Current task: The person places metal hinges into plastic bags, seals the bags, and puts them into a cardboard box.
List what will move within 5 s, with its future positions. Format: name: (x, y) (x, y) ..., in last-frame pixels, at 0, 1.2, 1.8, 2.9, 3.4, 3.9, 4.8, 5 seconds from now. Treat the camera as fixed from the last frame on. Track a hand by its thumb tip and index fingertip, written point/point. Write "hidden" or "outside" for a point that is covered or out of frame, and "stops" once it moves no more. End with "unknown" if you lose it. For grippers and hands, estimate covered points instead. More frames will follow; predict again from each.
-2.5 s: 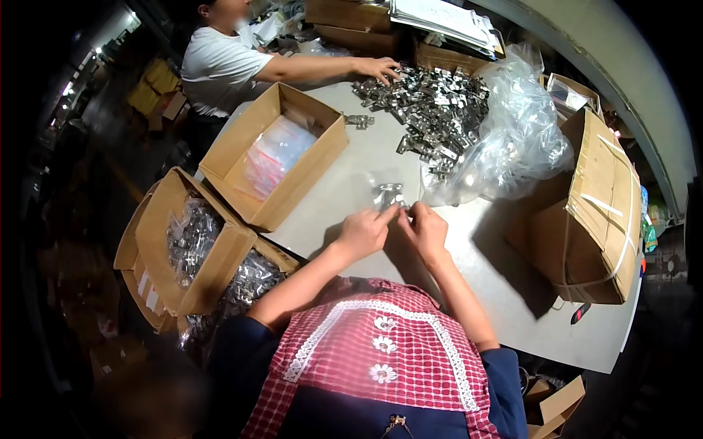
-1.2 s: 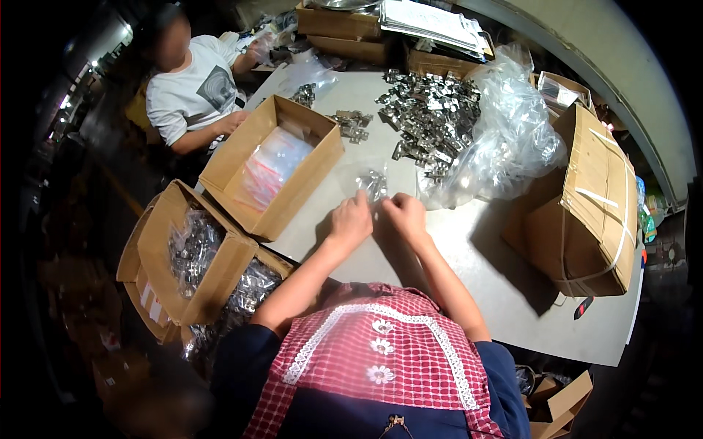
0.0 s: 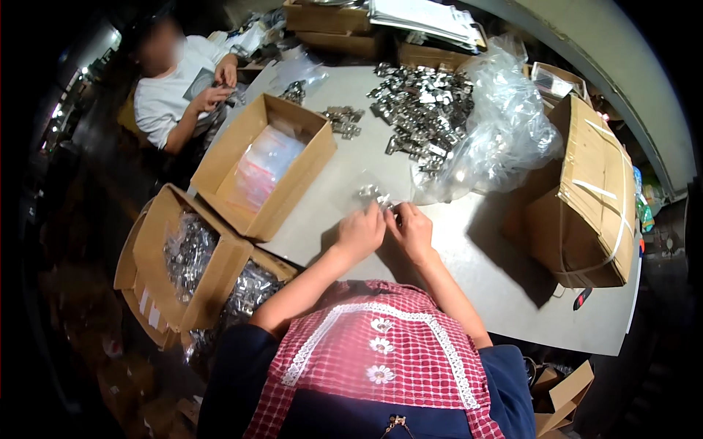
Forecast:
small clear zip bag: (368, 194) (374, 185) (375, 186) (364, 189) (361, 189) (360, 192) (365, 235) (368, 229)
metal hinge: (383, 202) (379, 184) (379, 182) (369, 181) (365, 183) hidden hidden hidden
metal hinge: hidden (424, 178) (405, 188) (387, 234) (375, 222) (364, 202) hidden hidden
left hand: (380, 215)/(373, 216) (368, 222)/(360, 219) (360, 219)/(353, 216) (353, 219)/(346, 217) (352, 220)/(347, 218) (346, 232)/(346, 226) (353, 214)/(352, 212) (360, 211)/(359, 207)
right hand: (389, 212)/(398, 214) (433, 186)/(434, 175) (413, 205)/(421, 201) (408, 234)/(412, 235) (390, 213)/(388, 217) (373, 234)/(372, 225) (370, 223)/(372, 213) (375, 220)/(375, 208)

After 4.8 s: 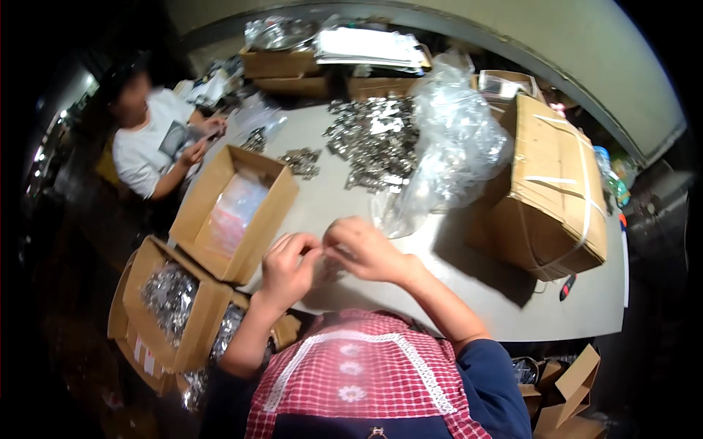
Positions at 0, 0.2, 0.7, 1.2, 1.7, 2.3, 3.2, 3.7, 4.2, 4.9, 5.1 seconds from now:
small clear zip bag: (328, 267) (330, 261) (343, 221) (346, 225) (339, 238) (351, 211) hidden hidden hidden hidden hidden
smartphone in clear plastic wrap: (493, 83) (493, 83) (493, 83) (493, 83) (495, 92) (472, 73) (351, 204) (362, 218) (359, 222) (370, 230) (369, 231)
left hand: (316, 249)/(314, 248) (321, 246)/(319, 242) (308, 201)/(306, 200) (339, 200)/(339, 202) (317, 222)/(315, 222) (339, 198)/(338, 187) (312, 178)/(371, 183) (331, 198)/(378, 202) (320, 197)/(378, 208) (334, 197)/(391, 201) (336, 199)/(392, 208)
right hand: (332, 256)/(333, 246) (336, 252)/(334, 241) (380, 215)/(387, 207) (481, 97)/(482, 97) (500, 95)/(505, 97) (478, 86)/(476, 89) (404, 232)/(415, 208) (394, 247)/(420, 214) (377, 263)/(401, 223) (362, 292)/(374, 253) (379, 262)/(398, 223)

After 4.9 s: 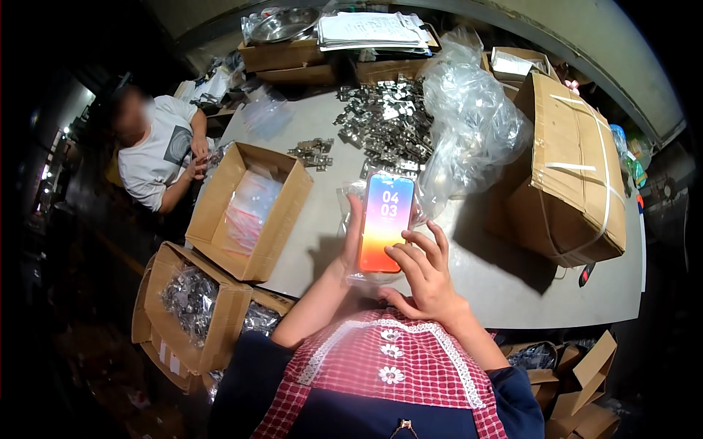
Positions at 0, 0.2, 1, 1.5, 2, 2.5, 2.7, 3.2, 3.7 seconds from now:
smartphone in clear plastic wrap: (387, 224) (386, 226) (380, 227) (384, 230) (384, 231) (378, 230) (374, 231) (374, 239) (386, 245)
left hand: (348, 193)/(407, 193) (351, 194)/(408, 200) (351, 196)/(401, 196) (356, 199)/(402, 201) (357, 198)/(403, 203) (348, 197)/(400, 202) (344, 195)/(398, 200) (343, 199)/(401, 202) (349, 203)/(407, 212)
right hand: (382, 289)/(392, 250) (397, 257)/(415, 218) (392, 269)/(402, 238) (383, 280)/(389, 247) (400, 264)/(404, 242) (433, 247)/(427, 247) (426, 253)/(421, 252) (400, 279)/(402, 277) (402, 279)/(403, 267)

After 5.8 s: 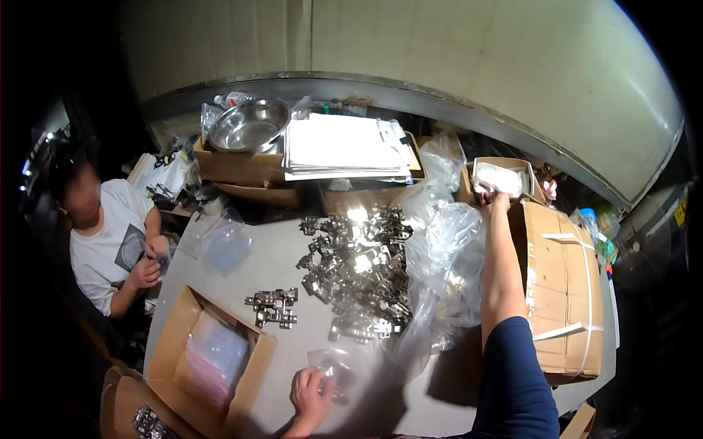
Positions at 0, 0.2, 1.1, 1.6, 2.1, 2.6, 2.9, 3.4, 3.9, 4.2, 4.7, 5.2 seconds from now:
small clear zip bag: (333, 371) (330, 373) (158, 436) outside hidden hidden hidden hidden hidden hidden hidden hidden
small clear zip bag: hidden hidden hidden hidden hidden (214, 354) (272, 410) (348, 430) (355, 428) (361, 431) (371, 435) (272, 409)
smartphone in clear plastic wrap: (494, 182) (477, 186) (509, 225) stops
large crumpled clear plastic bag: (445, 263) (445, 263) (445, 254) (459, 233) (462, 279) stops
left hand: (333, 380)/(323, 376) (320, 380)/(317, 375) outside (307, 420)/(308, 415) (253, 349)/(252, 344) (217, 353)/(218, 357) (268, 403)/(265, 405) (338, 421)/(314, 404) (337, 418)/(325, 408) (383, 436)/outside (368, 434)/(363, 437) (299, 409)/(291, 402)
right hand: (495, 187)/(492, 183) (480, 189)/(481, 186) (428, 314)/(429, 310) (419, 289)/(427, 277) (414, 351)/(411, 342) (359, 404)/(355, 397) (314, 436)/(305, 394) (352, 424)/(347, 415) (377, 429)/(379, 429) outside (389, 423)/(383, 412) (400, 349)/(398, 338)

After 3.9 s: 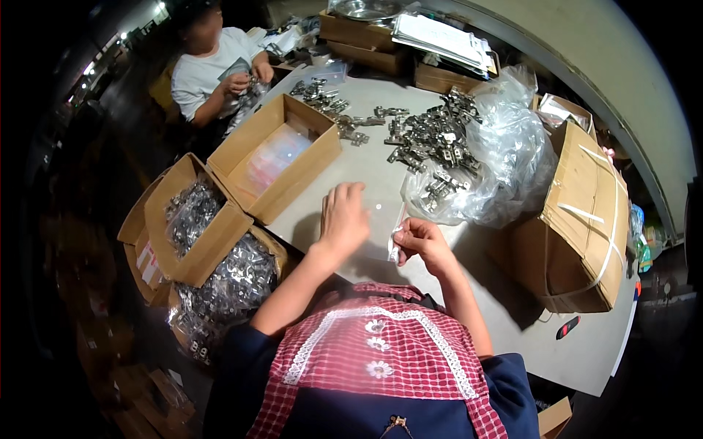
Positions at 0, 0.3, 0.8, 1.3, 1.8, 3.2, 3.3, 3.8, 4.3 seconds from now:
small clear zip bag: (379, 225) (383, 230) (390, 238) (314, 195) (344, 195) (372, 199) (379, 207) (389, 212) (386, 209)
metal hinge: hidden hidden hidden (433, 194) (425, 188) (392, 238) (390, 235) (400, 218) (386, 200)
left hand: (369, 209)/(364, 190) (401, 235)/(393, 247) (388, 235)/(383, 234) (337, 206)/(334, 196) (349, 208)/(352, 203) (361, 222)/(362, 215) (369, 223)/(370, 215) (392, 238)/(397, 228) (375, 226)/(373, 217)
right hand: (398, 234)/(399, 238) (395, 245)/(392, 247) (410, 238)/(411, 218) (444, 196)/(446, 187) (433, 185)/(433, 180) (401, 249)/(405, 250) (399, 248)/(408, 247) (404, 232)/(414, 236) (428, 187)/(432, 183)

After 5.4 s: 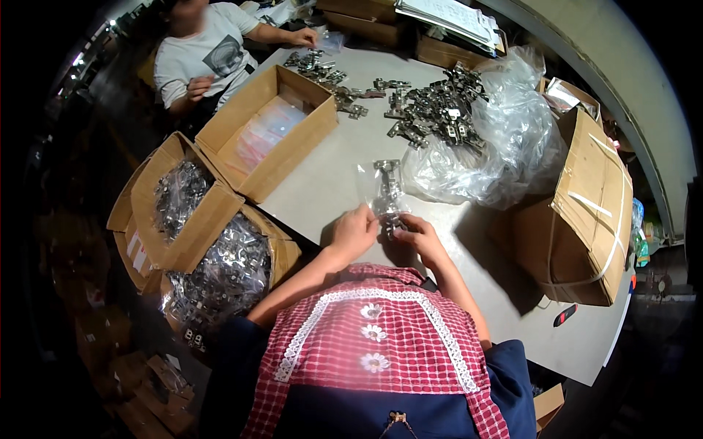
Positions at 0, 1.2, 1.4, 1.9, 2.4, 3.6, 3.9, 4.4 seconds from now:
small clear zip bag: (382, 189) (375, 188) (389, 195) (378, 228) (371, 239) (387, 232) (363, 220) (226, 183)
metal hinge: (392, 219) (379, 192) hidden hidden hidden hidden hidden hidden
left hand: (376, 221)/(370, 219) (369, 227)/(376, 222) (367, 202)/(372, 199) (370, 206)/(373, 202) (360, 213)/(360, 208) (367, 206)/(364, 203) (332, 194)/(328, 194) (183, 170)/(185, 165)
right hand: (396, 228)/(394, 220) (412, 220)/(406, 205) (414, 209)/(417, 195) (386, 216)/(392, 209) (377, 219)/(381, 211) (385, 216)/(387, 213) (400, 218)/(403, 214) (389, 151)/(388, 155)

